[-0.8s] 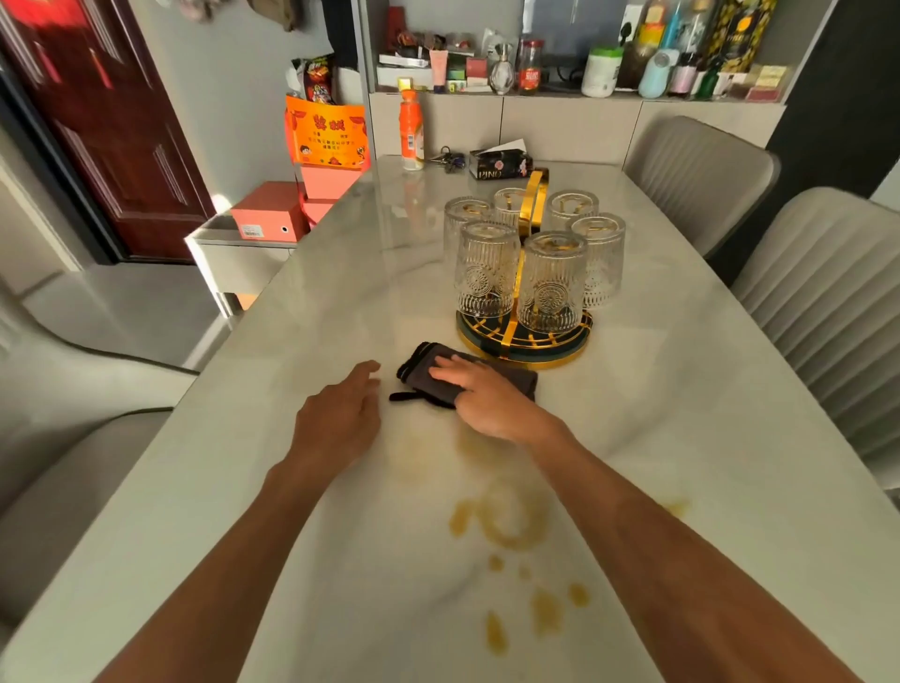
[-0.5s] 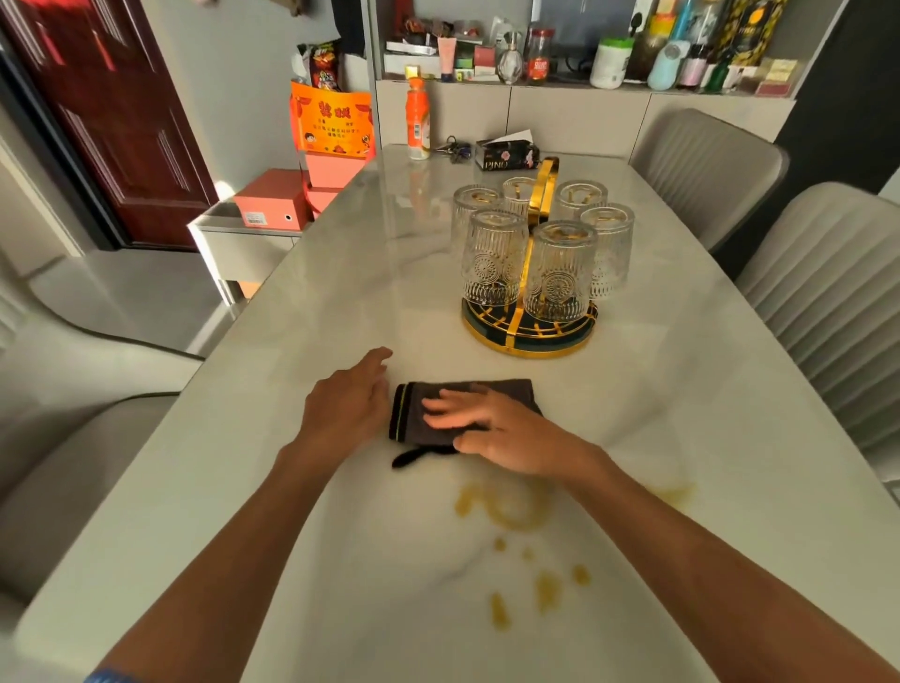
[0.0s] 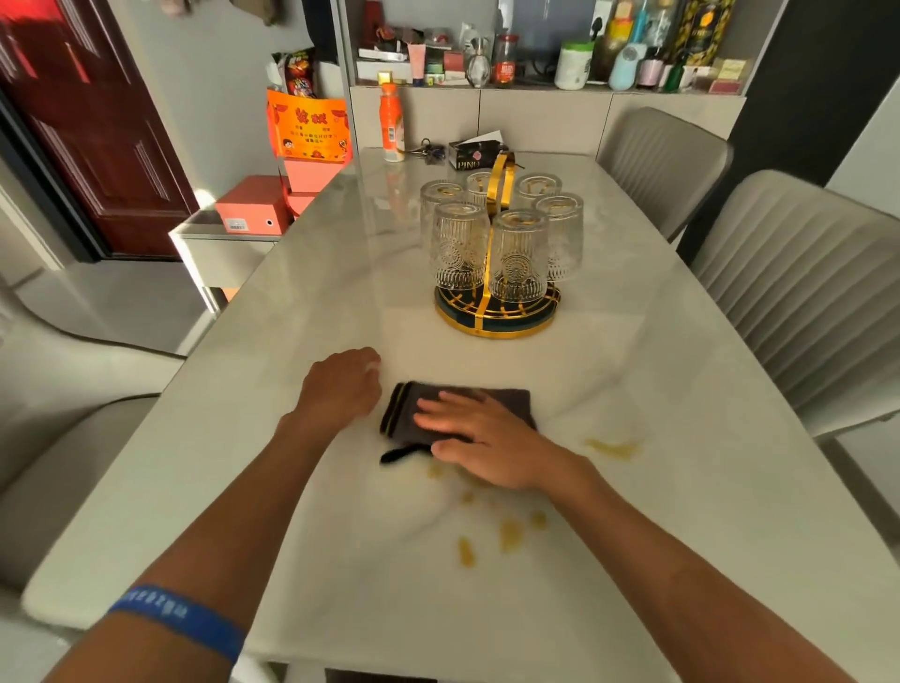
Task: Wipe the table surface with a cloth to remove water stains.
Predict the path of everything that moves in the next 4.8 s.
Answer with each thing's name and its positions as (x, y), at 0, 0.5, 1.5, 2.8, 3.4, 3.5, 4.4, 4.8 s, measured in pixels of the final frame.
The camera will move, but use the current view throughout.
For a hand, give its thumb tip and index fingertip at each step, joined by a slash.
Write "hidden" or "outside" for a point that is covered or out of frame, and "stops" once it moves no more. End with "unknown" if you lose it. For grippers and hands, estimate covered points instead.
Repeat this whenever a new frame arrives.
dark gray cloth with yellow trim: (457, 417) (494, 489) (576, 545) (528, 391) (510, 458) (512, 459) (573, 426) (585, 419)
left hand: (367, 368)/(375, 360) (364, 383)/(375, 363) (377, 382)/(382, 383) (410, 390)/(417, 381) (491, 438)/(484, 409) (506, 439)/(513, 383) (520, 366)/(528, 361) (553, 401)/(517, 435)
right hand: (432, 441)/(411, 415) (487, 531)/(504, 538) (571, 572)/(551, 564) (510, 402)/(503, 375) (530, 427)/(539, 414) (533, 424)/(535, 416) (598, 338)/(603, 345) (598, 340)/(588, 331)

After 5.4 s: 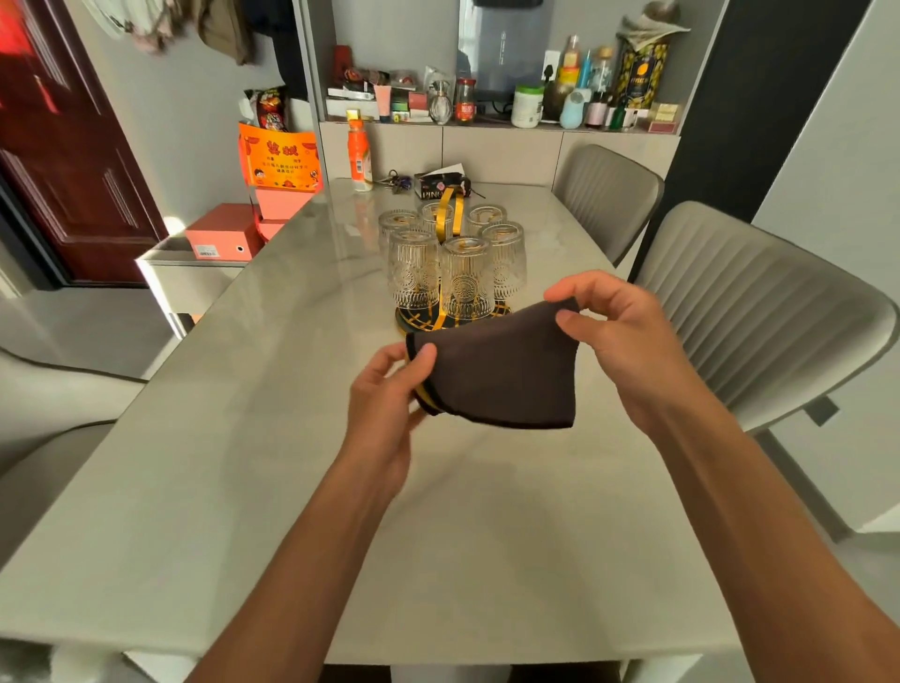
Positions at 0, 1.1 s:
dark gray cloth with yellow trim: (499, 369) (518, 415)
left hand: (438, 354)/(429, 346) (504, 417)/(503, 393)
right hand: (557, 318)/(543, 300) (533, 406)/(526, 379)

